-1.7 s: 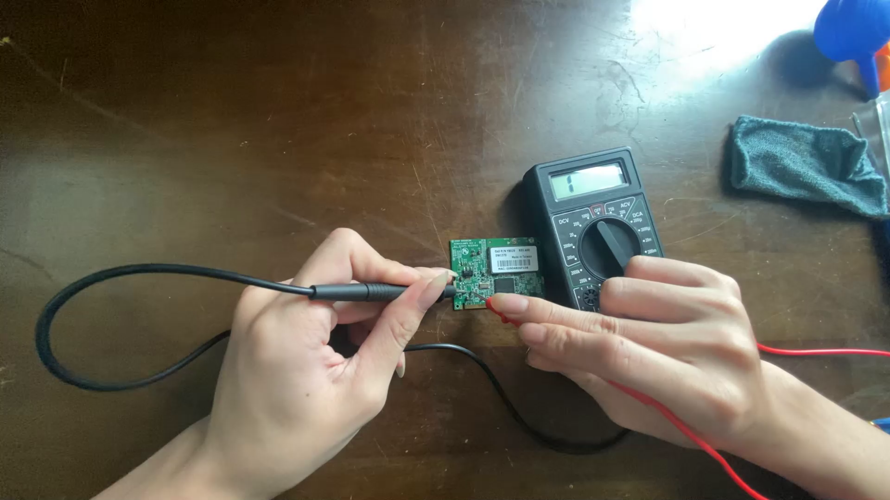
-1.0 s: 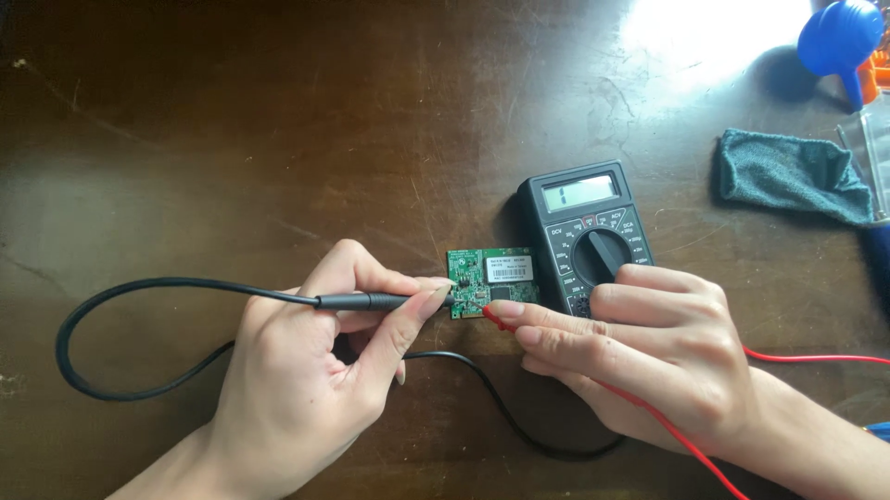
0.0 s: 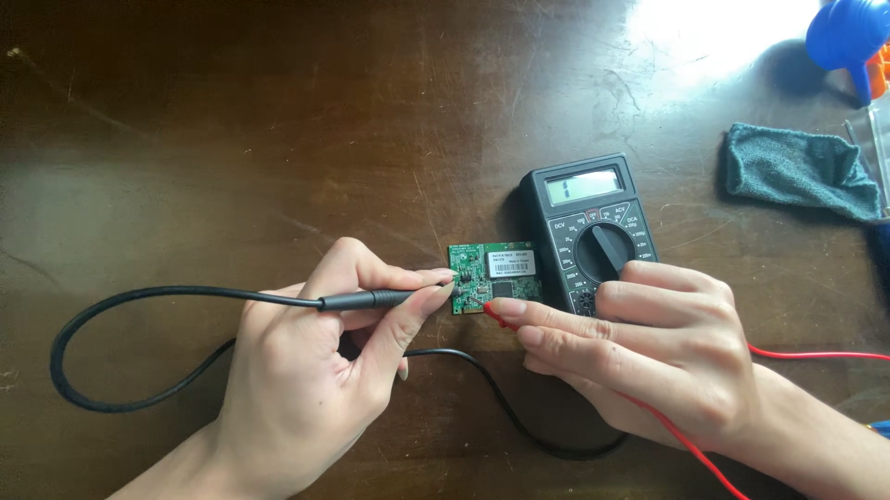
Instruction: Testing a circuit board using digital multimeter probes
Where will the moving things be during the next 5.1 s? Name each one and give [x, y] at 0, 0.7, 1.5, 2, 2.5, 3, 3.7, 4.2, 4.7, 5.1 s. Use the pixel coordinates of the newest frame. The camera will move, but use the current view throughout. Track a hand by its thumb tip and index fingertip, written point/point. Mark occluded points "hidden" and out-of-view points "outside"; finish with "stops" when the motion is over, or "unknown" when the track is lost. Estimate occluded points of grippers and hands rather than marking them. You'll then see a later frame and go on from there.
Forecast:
red multimeter probe: [533, 343] [531, 341] [525, 341] [532, 328] stops
left hand: [430, 300]/[433, 286] [419, 288]/[410, 294] [425, 290]/[411, 294] [423, 289]/[413, 295] [418, 285]/[417, 278] stops
right hand: [537, 338]/[524, 318] [535, 336]/[523, 320] [531, 337]/[519, 329] [535, 326]/[524, 305] [524, 324]/[510, 303] [540, 330]/[515, 315] [546, 335]/[517, 318] [538, 330]/[518, 312] [538, 330]/[515, 311] [533, 327]/[512, 308]

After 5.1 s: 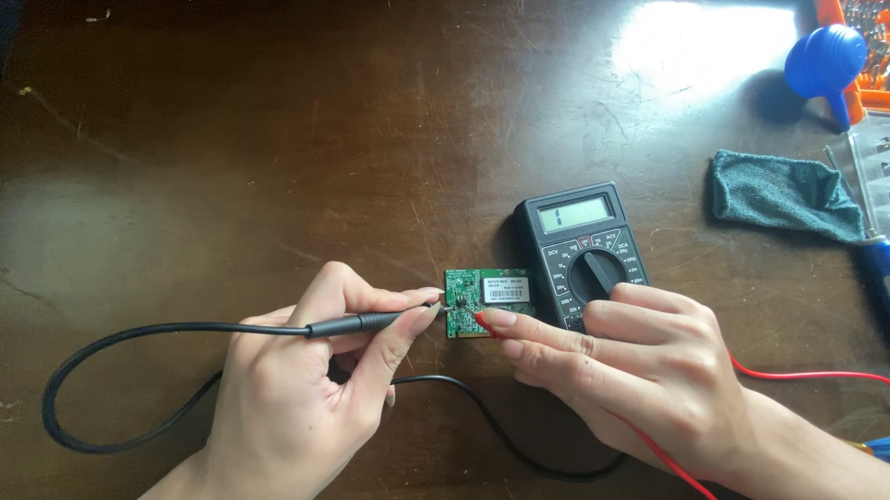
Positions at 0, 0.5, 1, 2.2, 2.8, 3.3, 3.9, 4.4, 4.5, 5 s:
red multimeter probe: [526, 354] [528, 355] [527, 356] [529, 359] [526, 354] [531, 356] [535, 368] stops
left hand: [421, 314]/[417, 302] [422, 317]/[418, 305] [422, 317]/[418, 305] [423, 319]/[416, 306] [425, 318]/[413, 307] [421, 319]/[414, 306] [431, 328]/[423, 325] stops
right hand: [526, 354]/[506, 335] [522, 346]/[505, 325] [522, 345]/[515, 330] [526, 353]/[512, 341] [515, 346]/[506, 323] [525, 344]/[521, 326] [534, 358]/[522, 342] [540, 356]/[525, 335] stops

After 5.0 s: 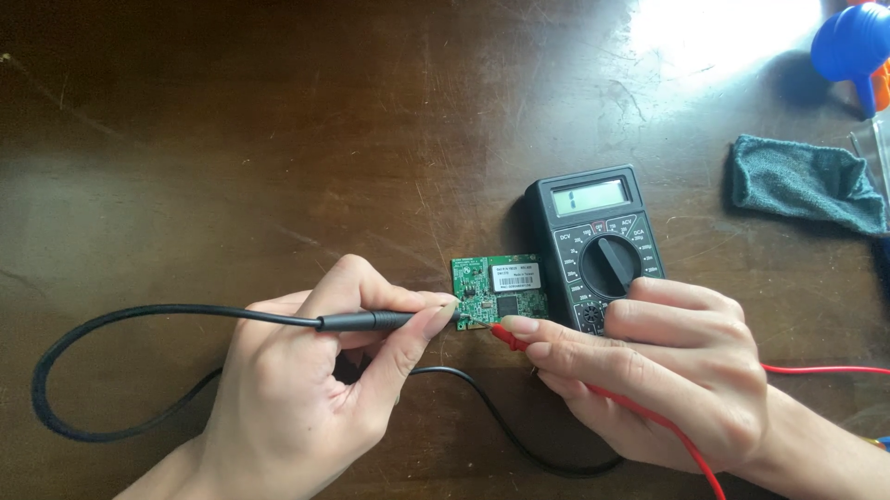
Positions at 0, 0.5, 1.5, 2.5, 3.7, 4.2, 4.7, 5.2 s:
black multimeter probe: [387, 321] [387, 318] [376, 301] stops
red multimeter probe: [549, 365] [549, 361] [537, 340] [580, 392] [667, 465] [607, 300] [541, 326] [543, 330]
left hand: [436, 318]/[429, 311] [435, 315]/[430, 310] [421, 300]/[423, 281] [422, 301]/[421, 288] [419, 299]/[413, 293] [417, 295]/[414, 278] stops
right hand: [548, 350]/[536, 325] [545, 347]/[534, 322] [542, 335]/[536, 326] [656, 396]/[684, 375] [605, 461]/[656, 460] [613, 364]/[614, 310] [544, 362]/[534, 316] [544, 364]/[540, 325]

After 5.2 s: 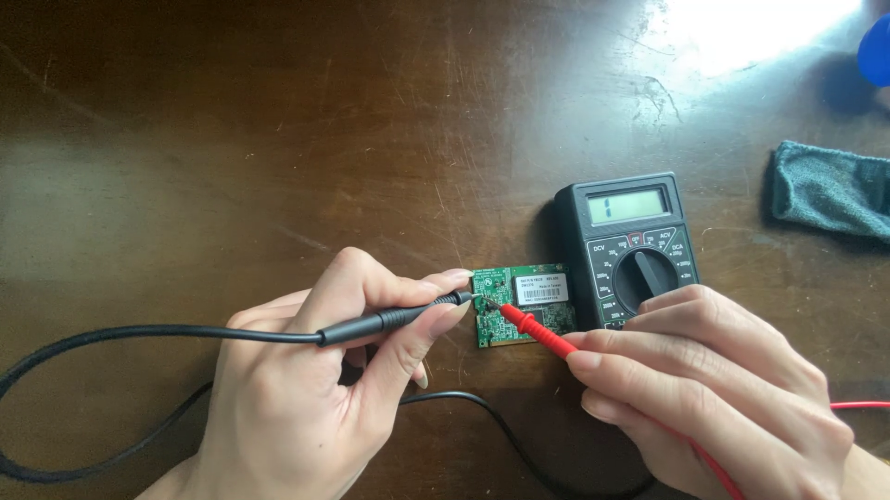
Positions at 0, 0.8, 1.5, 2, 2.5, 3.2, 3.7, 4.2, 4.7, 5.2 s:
black multimeter probe: [395, 318] [395, 318] [397, 321] [396, 319] [397, 319] [407, 327] [411, 324] [412, 322] [409, 343] [419, 356]
red multimeter probe: [577, 356] [577, 357] [578, 360] [576, 359] [600, 357] [592, 356] [593, 359] [599, 365] [579, 379] [657, 349]
small green circuit board: [523, 306] [523, 306] [523, 306] [523, 306] [523, 306] [527, 303] [533, 305] [533, 305] [526, 316] [509, 325]
left hand: [445, 313]/[441, 303] [446, 314]/[437, 306] [448, 317]/[440, 305] [448, 312]/[437, 308] [448, 312]/[436, 308] [457, 323]/[442, 312] [458, 321]/[437, 318] [460, 321]/[439, 318] [465, 334]/[446, 331] [465, 347]/[442, 337]
right hand: [578, 393]/[573, 350] [583, 396]/[570, 353] [580, 401]/[570, 355] [587, 409]/[573, 365] [614, 385]/[607, 352] [596, 381]/[588, 350] [601, 394]/[581, 361] [610, 394]/[588, 364] [581, 426]/[575, 383] [699, 360]/[658, 349]

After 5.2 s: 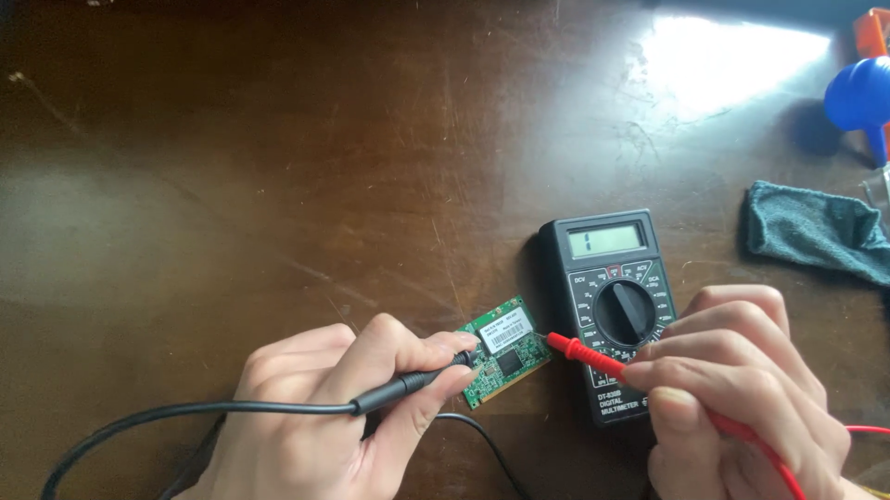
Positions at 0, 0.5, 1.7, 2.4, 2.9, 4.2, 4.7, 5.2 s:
black multimeter probe: [413, 382] [400, 371] [417, 391] [416, 391] [418, 385] [423, 365] [423, 360] [420, 357]
red multimeter probe: [634, 378] [609, 418] [622, 393] [616, 382] [614, 382] [616, 391] stops
small green circuit board: [498, 353] [479, 363] [475, 370] [474, 370] [477, 376] [484, 384] stops
left hand: [456, 374]/[435, 364] [448, 368]/[422, 355] [473, 378]/[450, 370] [472, 366]/[451, 361] [466, 373]/[457, 353] [470, 361]/[444, 350] [470, 357]/[460, 348] [467, 358]/[454, 348]
right hand: [670, 389]/[636, 377] [631, 447]/[612, 417] [655, 414]/[630, 392] [656, 397]/[626, 380] [654, 396]/[621, 383] [640, 406]/[619, 390] stops

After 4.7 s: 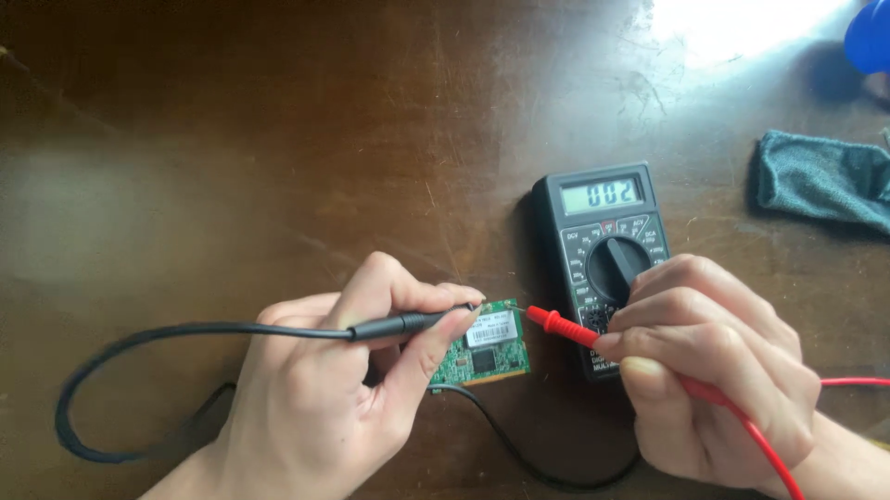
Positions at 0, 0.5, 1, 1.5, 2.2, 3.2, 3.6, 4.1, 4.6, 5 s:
black multimeter probe: [413, 322] [410, 319] [412, 319] [409, 315] [443, 317] [417, 282] [407, 272] [395, 284] [442, 361] [439, 361]
red multimeter probe: [610, 349] [610, 347] [610, 348] [613, 344] [618, 358] [624, 349] [626, 353] [660, 406] [640, 409] [633, 408]
small green circuit board: [476, 346] [476, 346] [476, 346] [476, 346] [476, 346] [476, 346] [482, 344] [500, 373] [496, 359] [494, 353]
left hand: [461, 318]/[451, 310] [457, 319]/[445, 310] [460, 318]/[447, 309] [457, 314]/[455, 296] [482, 318]/[462, 303] [472, 291]/[434, 296] [466, 276]/[441, 291] [448, 281]/[412, 299] [490, 377]/[478, 364] [489, 370]/[471, 357]
right hand: [642, 361]/[616, 345] [640, 360]/[611, 343] [642, 359]/[616, 343] [636, 357]/[618, 334] [627, 356]/[621, 355] [621, 339]/[647, 354] [627, 342]/[629, 360] [694, 430]/[659, 407] [671, 429]/[634, 414] [667, 442]/[628, 414]

